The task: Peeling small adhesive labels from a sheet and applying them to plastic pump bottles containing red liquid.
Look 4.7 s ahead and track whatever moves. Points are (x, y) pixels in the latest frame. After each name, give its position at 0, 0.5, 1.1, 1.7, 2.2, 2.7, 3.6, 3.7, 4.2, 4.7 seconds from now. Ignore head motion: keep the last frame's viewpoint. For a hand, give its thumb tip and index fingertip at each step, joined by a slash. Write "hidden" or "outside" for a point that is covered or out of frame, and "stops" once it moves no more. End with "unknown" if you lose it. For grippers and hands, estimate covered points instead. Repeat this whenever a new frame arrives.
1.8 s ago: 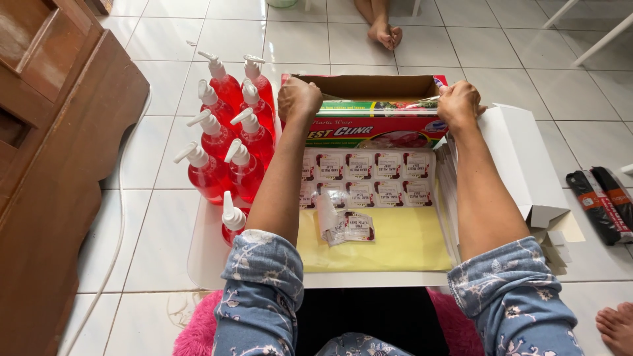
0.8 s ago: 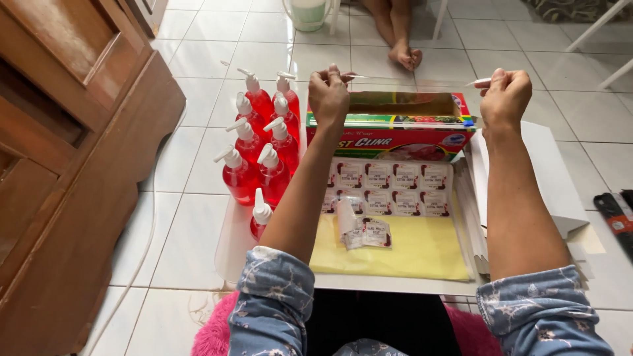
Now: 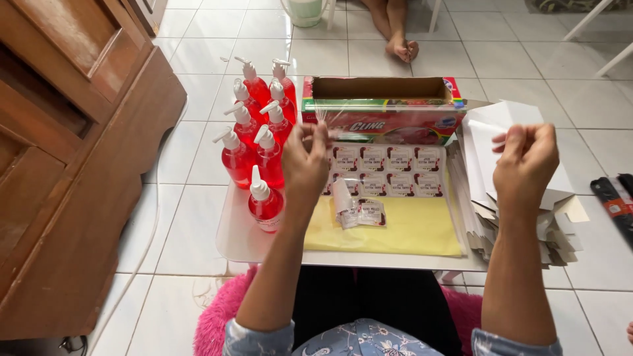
clear cling film sheet: (401, 121) (380, 153) (383, 145) (382, 151) (378, 150) (374, 139) (376, 130) (375, 131) stops
small curled label sheet scrap: (357, 208) (357, 208) (357, 208) (357, 208) (357, 208) (357, 208) (357, 208) (354, 195) (348, 184) (347, 187)
left hand: (323, 125)/(326, 136) (322, 191)/(312, 191) (321, 186)/(318, 178) (319, 200)/(319, 193) (334, 144)/(319, 143) (318, 104)/(312, 101) (308, 111)/(316, 116) (307, 108)/(315, 116) (332, 135)/(333, 145) (334, 149)/(335, 145)
right hand: (517, 126)/(515, 134) (461, 188)/(471, 189) (471, 188)/(461, 177) (451, 198)/(446, 196) (425, 175)/(433, 169) (435, 113)/(442, 106) (455, 107)/(445, 111) (457, 105)/(449, 108) (433, 133)/(440, 128) (427, 165)/(431, 163)

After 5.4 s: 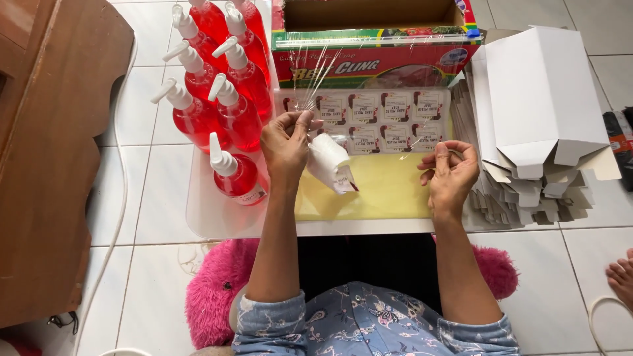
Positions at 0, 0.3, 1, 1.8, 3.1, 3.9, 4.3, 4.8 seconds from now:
clear cling film sheet: (376, 94) (364, 84) (364, 82) (360, 79) (363, 88) (368, 94) stops
small curled label sheet scrap: (331, 164) (339, 160) (339, 172) (363, 240) (360, 216) stops
left hand: (309, 112)/(313, 116) (312, 115)/(315, 116) (319, 114)/(321, 114) (319, 96)/(324, 94) (311, 120)/(311, 95) (308, 134)/(308, 108) (307, 142)/(307, 113) (305, 144)/(306, 115)
right hand: (444, 142)/(447, 144) (430, 156)/(439, 148) (347, 186)/(352, 205) (366, 212)/(375, 228) (405, 116)/(404, 121) (435, 137)/(429, 135) (453, 135)/(454, 139) (449, 93)/(435, 93)

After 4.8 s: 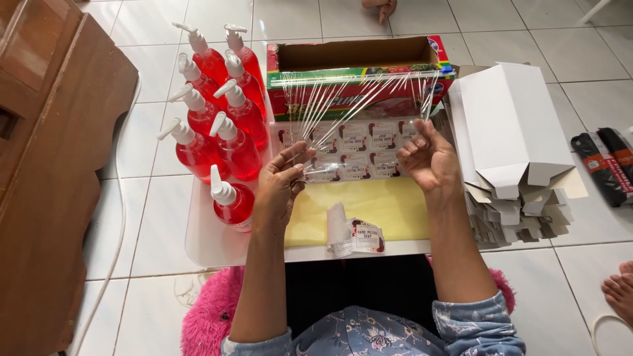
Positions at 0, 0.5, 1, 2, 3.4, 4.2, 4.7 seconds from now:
left hand: (300, 169)/(301, 142) (301, 170)/(301, 143) (302, 172)/(301, 143) (306, 159)/(306, 149) (311, 142)/(315, 151) (298, 137)/(320, 145) (281, 133)/(304, 138)
right hand: (432, 121)/(419, 121) (451, 133)/(440, 135) (436, 145)/(437, 148) (437, 144)/(442, 143) (433, 128)/(439, 116) (436, 129)/(428, 133) (451, 114)/(448, 116)

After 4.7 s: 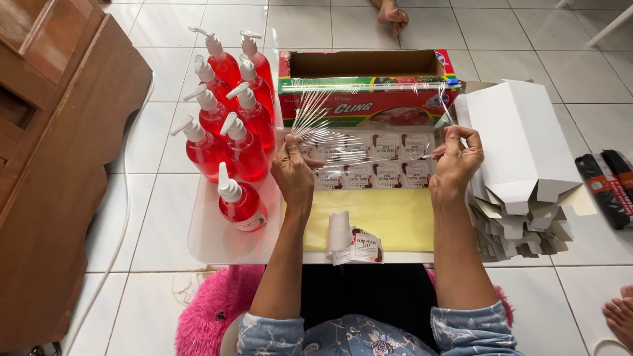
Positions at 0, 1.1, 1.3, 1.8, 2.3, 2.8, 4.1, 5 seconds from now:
clear cling film sheet: (371, 127) (368, 121) (369, 120) (366, 130) (373, 119) (368, 125) (374, 121) (371, 94)
left hand: (289, 138)/(311, 144) (292, 135)/(310, 147) (298, 133)/(317, 154) (308, 134)/(327, 145) (301, 126)/(330, 152) (299, 134)/(313, 134) (315, 108)/(322, 121) (316, 81)/(324, 67)
right hand: (455, 127)/(452, 129) (449, 127)/(438, 133) (455, 122)/(444, 131) (439, 119)/(426, 124) (452, 116)/(439, 114) (445, 114)/(430, 119) (438, 99)/(433, 106) (438, 72)/(428, 62)

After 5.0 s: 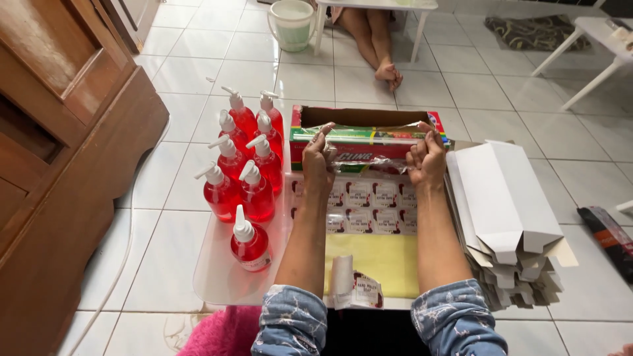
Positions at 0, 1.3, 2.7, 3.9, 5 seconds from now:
clear cling film sheet: (372, 146) (373, 135) (372, 216) (369, 222) (368, 227)
left hand: (322, 132)/(330, 121) (318, 125)/(333, 105) (307, 269)/(318, 253) (332, 313)/(323, 305) (301, 293)/(315, 294)
right hand: (432, 130)/(423, 122) (444, 126)/(436, 109) (447, 276)/(443, 247) (423, 324)/(431, 299) (449, 334)/(442, 320)

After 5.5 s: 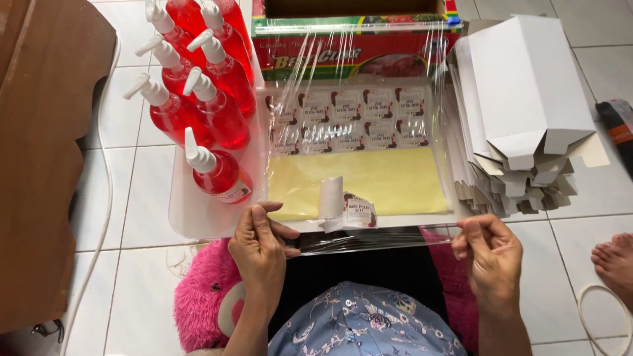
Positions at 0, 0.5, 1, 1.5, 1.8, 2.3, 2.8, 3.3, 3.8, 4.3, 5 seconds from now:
left hand: (261, 208)/(279, 203) (260, 214)/(275, 207) (268, 219)/(286, 213) (273, 220)/(292, 210) (271, 222)/(289, 210) (256, 216)/(269, 208) (264, 222)/(276, 215) (296, 232)/(310, 240) (327, 260)/(345, 242) (349, 258)/(356, 235) (370, 250)/(382, 226)
right hand: (470, 225)/(462, 223) (470, 228)/(466, 228) (454, 232)/(443, 224) (453, 230)/(447, 210) (469, 206)/(448, 208) (465, 192)/(463, 194) (462, 198)/(445, 198) (439, 223)/(434, 230) (440, 242)/(436, 226) (434, 235)/(441, 226) (439, 236)/(438, 228)

